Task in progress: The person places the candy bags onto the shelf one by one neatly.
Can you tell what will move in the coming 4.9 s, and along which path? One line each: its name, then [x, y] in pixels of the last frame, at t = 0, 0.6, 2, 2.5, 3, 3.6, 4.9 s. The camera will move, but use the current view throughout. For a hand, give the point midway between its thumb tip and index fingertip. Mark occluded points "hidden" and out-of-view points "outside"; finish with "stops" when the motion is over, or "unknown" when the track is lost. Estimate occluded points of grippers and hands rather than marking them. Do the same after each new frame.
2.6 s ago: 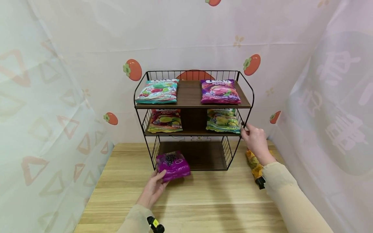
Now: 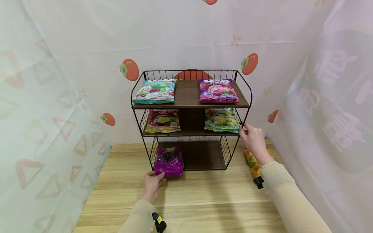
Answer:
left hand: [157, 173] [158, 170] [155, 168] [149, 168] [142, 157] [139, 142] [137, 123]

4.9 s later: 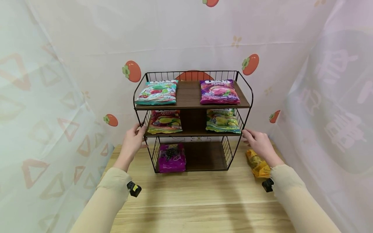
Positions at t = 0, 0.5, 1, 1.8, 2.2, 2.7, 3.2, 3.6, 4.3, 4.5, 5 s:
yellow mango candy bag: [262, 164] [262, 164] [262, 164] [264, 163] [264, 163] [263, 163] [260, 166] [258, 170] [257, 176] [256, 177] [254, 178]
left hand: [139, 123] [142, 125] [142, 128] stops
right hand: [241, 131] [255, 141] [264, 149] [272, 158] [274, 169] [265, 162] [260, 165] [264, 171] [264, 179] [262, 180] [259, 182]

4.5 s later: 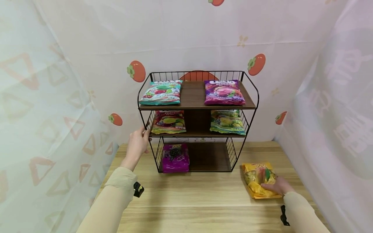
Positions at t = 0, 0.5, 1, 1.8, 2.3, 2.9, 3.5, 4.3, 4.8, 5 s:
yellow mango candy bag: [261, 180] [258, 181] [255, 182] [254, 181] [253, 181] [253, 185] [252, 188] [250, 187] [244, 185] [242, 184]
right hand: [267, 183] [263, 185] [261, 183] [262, 180] [262, 178] [261, 180] [260, 181] [256, 179] [250, 176] [248, 175]

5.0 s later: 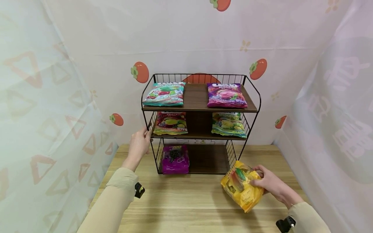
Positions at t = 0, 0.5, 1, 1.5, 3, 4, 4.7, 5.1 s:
yellow mango candy bag: [242, 186] [235, 182] [230, 179] [224, 178] [222, 177] stops
right hand: [249, 177] [242, 173] [237, 171] [231, 172] [229, 173] [228, 170] [227, 176] [227, 176]

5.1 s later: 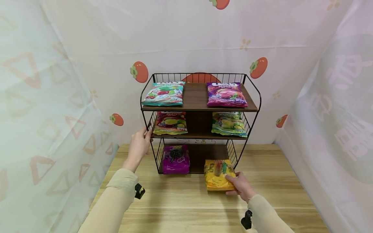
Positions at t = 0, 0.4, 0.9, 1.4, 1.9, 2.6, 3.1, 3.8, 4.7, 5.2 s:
yellow mango candy bag: [220, 175] [221, 175] [220, 175] [219, 175] [219, 174] [216, 171] [216, 168] [216, 165] stops
left hand: [148, 128] [147, 128] [147, 128] [147, 127] [148, 129] [148, 130] [147, 129] [147, 130] [140, 151] [140, 167]
right hand: [228, 176] [227, 178] [227, 179] [227, 179] [226, 180] [222, 176] [222, 174] [222, 170] [219, 168] [213, 174]

